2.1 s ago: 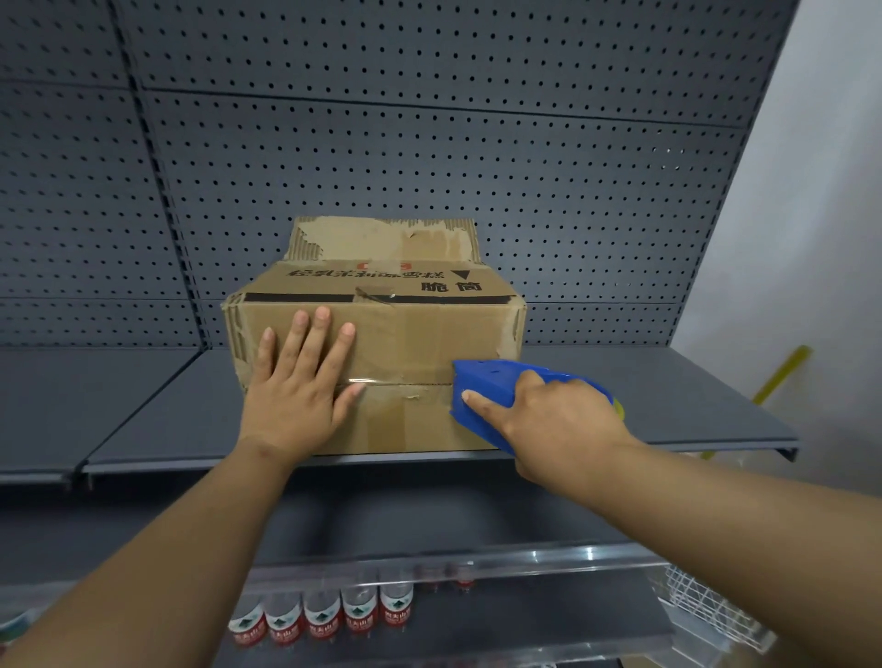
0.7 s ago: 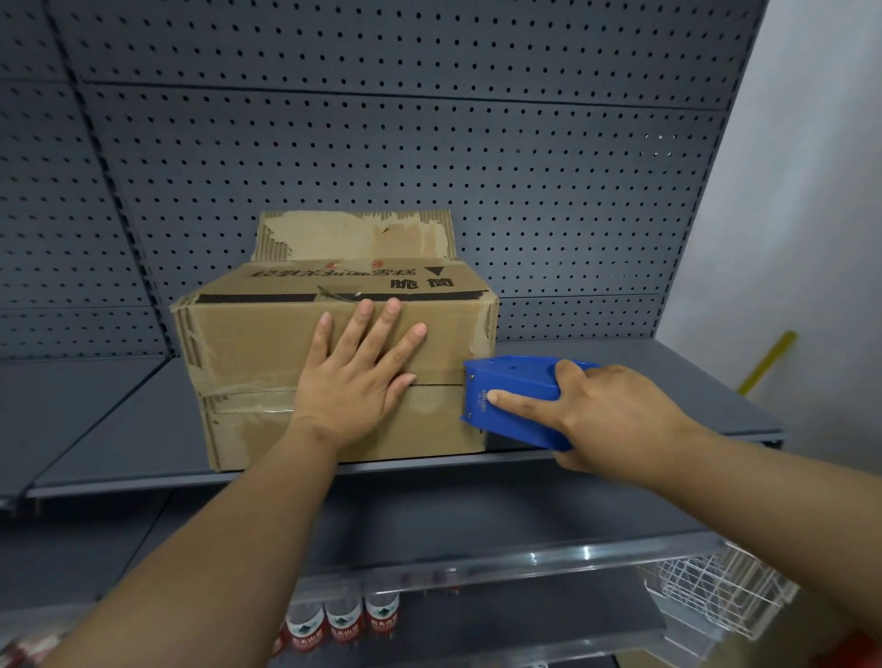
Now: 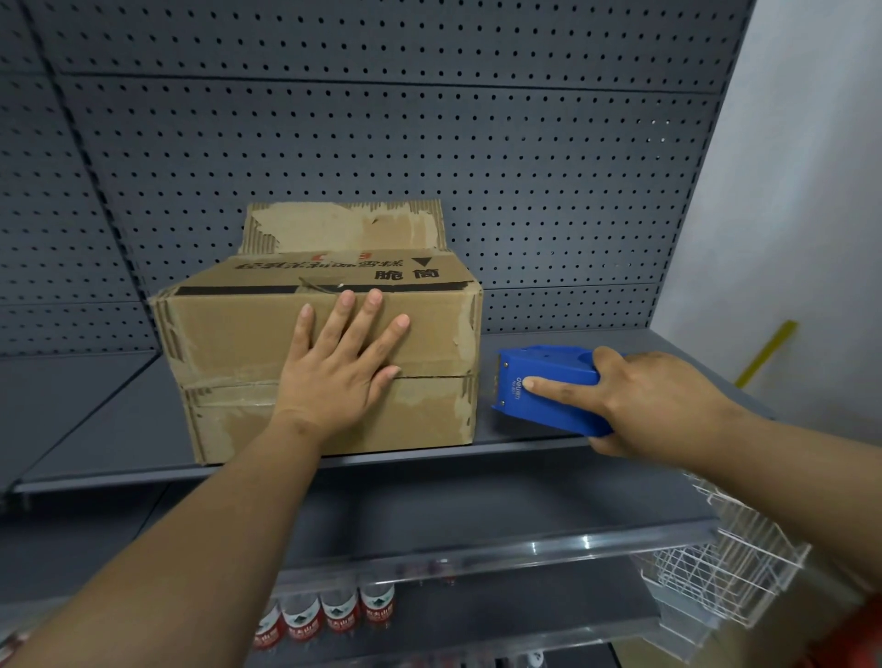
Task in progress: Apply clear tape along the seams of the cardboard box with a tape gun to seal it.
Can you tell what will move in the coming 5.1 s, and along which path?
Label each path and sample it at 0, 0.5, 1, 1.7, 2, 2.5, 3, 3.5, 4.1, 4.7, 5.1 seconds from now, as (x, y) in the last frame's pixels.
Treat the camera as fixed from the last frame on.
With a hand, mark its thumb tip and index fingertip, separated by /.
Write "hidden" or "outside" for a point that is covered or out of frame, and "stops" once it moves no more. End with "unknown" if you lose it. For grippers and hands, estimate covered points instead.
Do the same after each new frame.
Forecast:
blue tape gun: (558, 388) (548, 377) (538, 376) (533, 362) (530, 381) (527, 329) (532, 328) (539, 318) (383, 212) (168, 245) (155, 285)
left hand: (398, 361)/(403, 308) (399, 364)/(403, 310) (399, 365)/(402, 313) (398, 365)/(402, 313) (393, 366)/(398, 315) (394, 362)/(399, 311) (449, 398)/(466, 375) (467, 424)/(484, 404) (216, 172)/(230, 144) (84, 51)/(211, 176) (152, 128)/(199, 197)
right hand: (593, 438)/(531, 378) (562, 394)/(502, 355) (548, 397)/(491, 357) (573, 413)/(511, 369) (574, 427)/(514, 376) (540, 382)/(509, 315) (533, 362)/(512, 293) (537, 354)/(524, 279) (371, 272)/(374, 139) (140, 336)/(151, 174) (144, 372)/(141, 202)

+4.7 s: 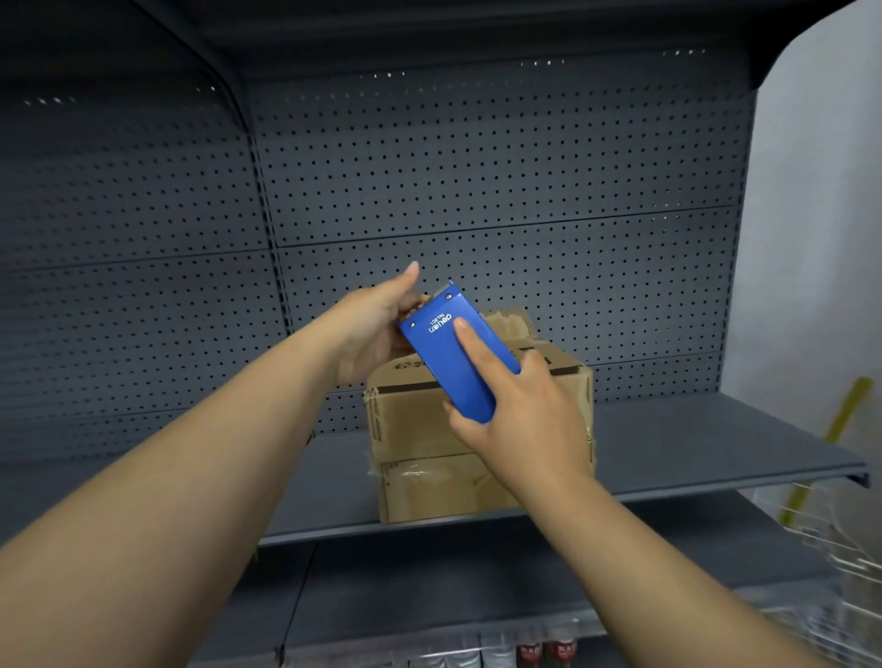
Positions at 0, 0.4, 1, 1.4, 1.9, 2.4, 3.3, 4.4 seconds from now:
cardboard box: (448, 427) (448, 427) (448, 427) (448, 427) (448, 427) (448, 427) (448, 427) (454, 399)
blue tape gun: (462, 355) (461, 377) (583, 388) (694, 436) (646, 435) (623, 432) (627, 435) (614, 385)
left hand: (423, 266)/(457, 314) (439, 295)/(450, 326) (560, 303)/(551, 320) (634, 311)/(625, 330) (600, 345)/(595, 362) (592, 347)/(581, 366) (595, 353)/(566, 331) (571, 334)/(568, 327)
right hand: (443, 407)/(457, 320) (449, 427)/(459, 335) (548, 445)/(586, 354) (653, 483)/(698, 389) (612, 474)/(648, 399) (587, 468)/(633, 397) (593, 465)/(628, 401) (584, 404)/(608, 342)

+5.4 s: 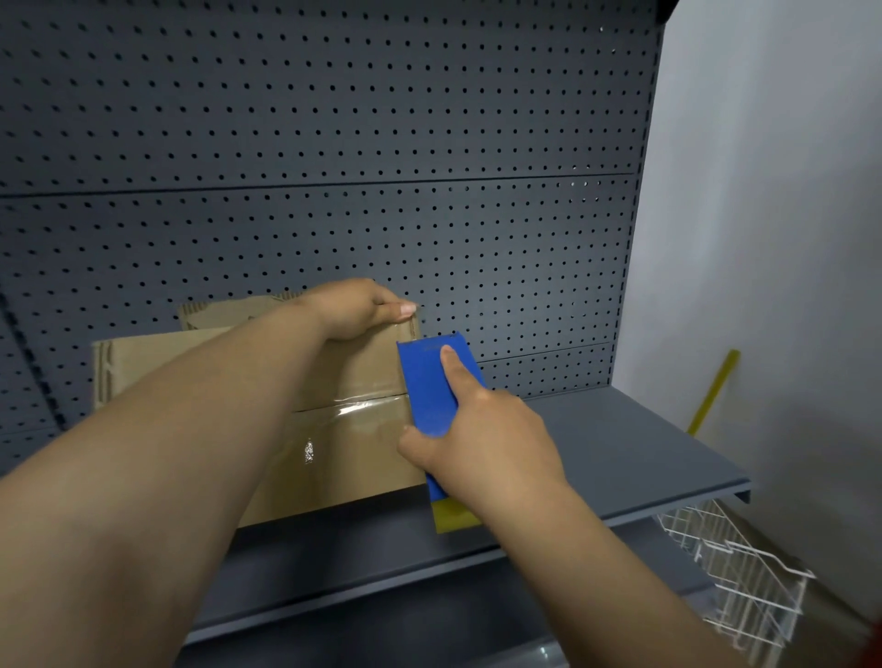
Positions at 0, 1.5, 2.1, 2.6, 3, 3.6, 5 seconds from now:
cardboard box: (296, 413) (299, 415) (312, 431) (297, 420) (284, 420) (253, 429) (234, 439)
blue tape gun: (444, 416) (439, 425) (462, 484) (446, 483) (441, 485) (438, 487) (446, 532)
left hand: (416, 309)/(410, 313) (425, 311)/(400, 324) (425, 327)/(426, 317) (416, 328)/(414, 320) (428, 358)/(425, 354) (433, 374)/(408, 375) (429, 413)/(416, 400)
right hand: (405, 420)/(444, 334) (404, 432)/(437, 348) (425, 494)/(455, 398) (409, 486)/(441, 401) (408, 482)/(440, 400) (404, 484)/(437, 401) (403, 515)/(431, 431)

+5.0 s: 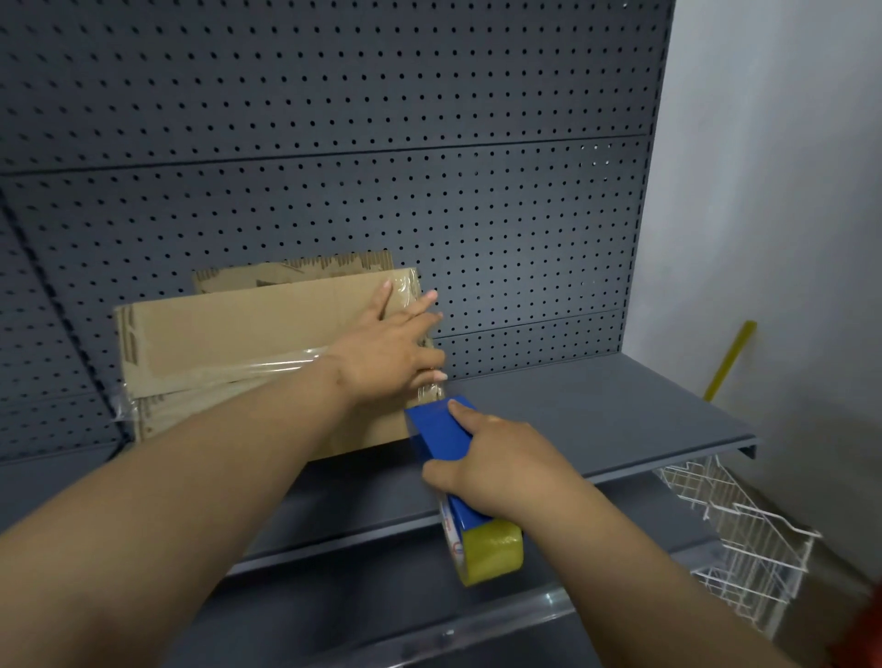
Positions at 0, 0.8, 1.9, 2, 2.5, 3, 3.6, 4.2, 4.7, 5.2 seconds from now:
cardboard box: (276, 361) (295, 354) (301, 366) (302, 367) (301, 367) (299, 357) (292, 358) (284, 394) (299, 436) (299, 436)
blue tape gun: (460, 475) (503, 391) (520, 458) (525, 463) (526, 471) (514, 511) (551, 348) (537, 329) (360, 357) (178, 354)
left hand: (442, 372)/(430, 362) (458, 310)/(450, 318) (453, 318)/(457, 322) (454, 319)/(458, 323) (462, 328)/(475, 320) (490, 361)/(479, 355) (472, 367)/(463, 351) (479, 420)/(478, 388) (291, 301)/(315, 302) (131, 223)/(212, 285)
right hand: (420, 458)/(444, 387) (449, 361)/(451, 306) (484, 438)/(480, 359) (489, 440)/(484, 363) (484, 445)/(489, 376) (463, 491)/(479, 431) (525, 342)/(550, 269) (510, 329)/(538, 242) (326, 405)/(355, 278) (136, 437)/(187, 281)

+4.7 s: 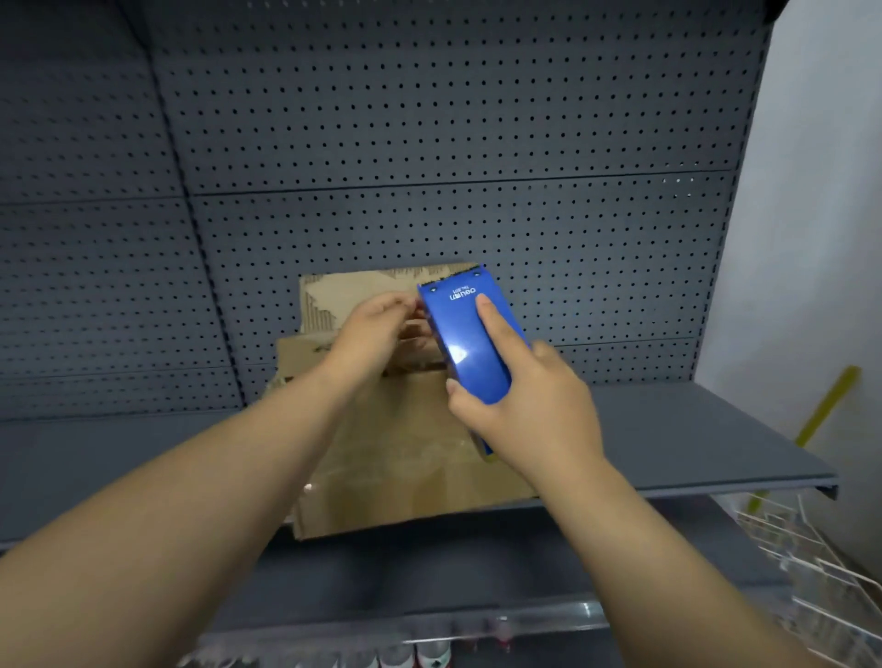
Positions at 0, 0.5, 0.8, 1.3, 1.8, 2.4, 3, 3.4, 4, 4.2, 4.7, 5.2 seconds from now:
blue tape gun: (475, 344) (361, 327) (322, 317) (293, 331) (239, 438) (240, 506) (248, 482) (248, 485) (252, 485) (253, 484) (247, 484) (260, 482)
left hand: (415, 301)/(434, 303) (324, 237)/(371, 283) (313, 226)/(337, 270) (307, 252)/(290, 291) (214, 265)/(234, 323) (272, 357)/(263, 401) (291, 362)/(285, 389) (297, 369)/(288, 357) (291, 370)/(285, 326) (294, 369)/(288, 364) (274, 364)/(290, 382) (293, 384)/(324, 363)
right hand: (447, 378)/(477, 284) (332, 380)/(371, 279) (298, 373)/(336, 276) (258, 387)/(300, 277) (182, 513)/(245, 370) (187, 561)/(260, 460) (199, 530)/(261, 434) (201, 530)/(259, 436) (205, 532)/(262, 435) (205, 532)/(261, 434) (197, 533)/(258, 432) (210, 528)/(273, 431)

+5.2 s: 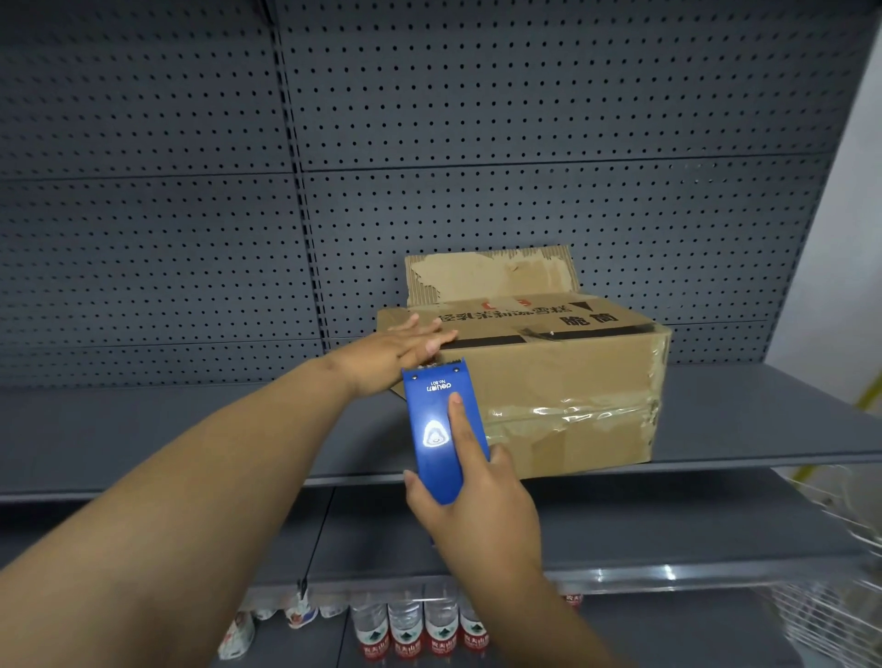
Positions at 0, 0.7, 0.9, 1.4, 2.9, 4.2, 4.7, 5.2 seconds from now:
cardboard box: (531, 369) (533, 356) (527, 350) (523, 337) (532, 335) (535, 340) (549, 336) (552, 337)
blue tape gun: (445, 430) (446, 374) (424, 408) (415, 382) (402, 352) (402, 361) (438, 360) (439, 394)
left hand: (439, 347)/(456, 329) (448, 293)/(460, 299) (444, 280)/(453, 290) (443, 264)/(443, 283) (405, 246)/(421, 279) (429, 255)/(436, 264) (455, 249)/(451, 277) (456, 249)/(455, 271)
right hand: (403, 470)/(453, 385) (400, 392)/(449, 317) (377, 422)/(428, 347) (374, 375)/(422, 313) (366, 324)/(400, 306) (368, 347)/(412, 301) (413, 350)/(446, 305) (403, 375)/(448, 327)

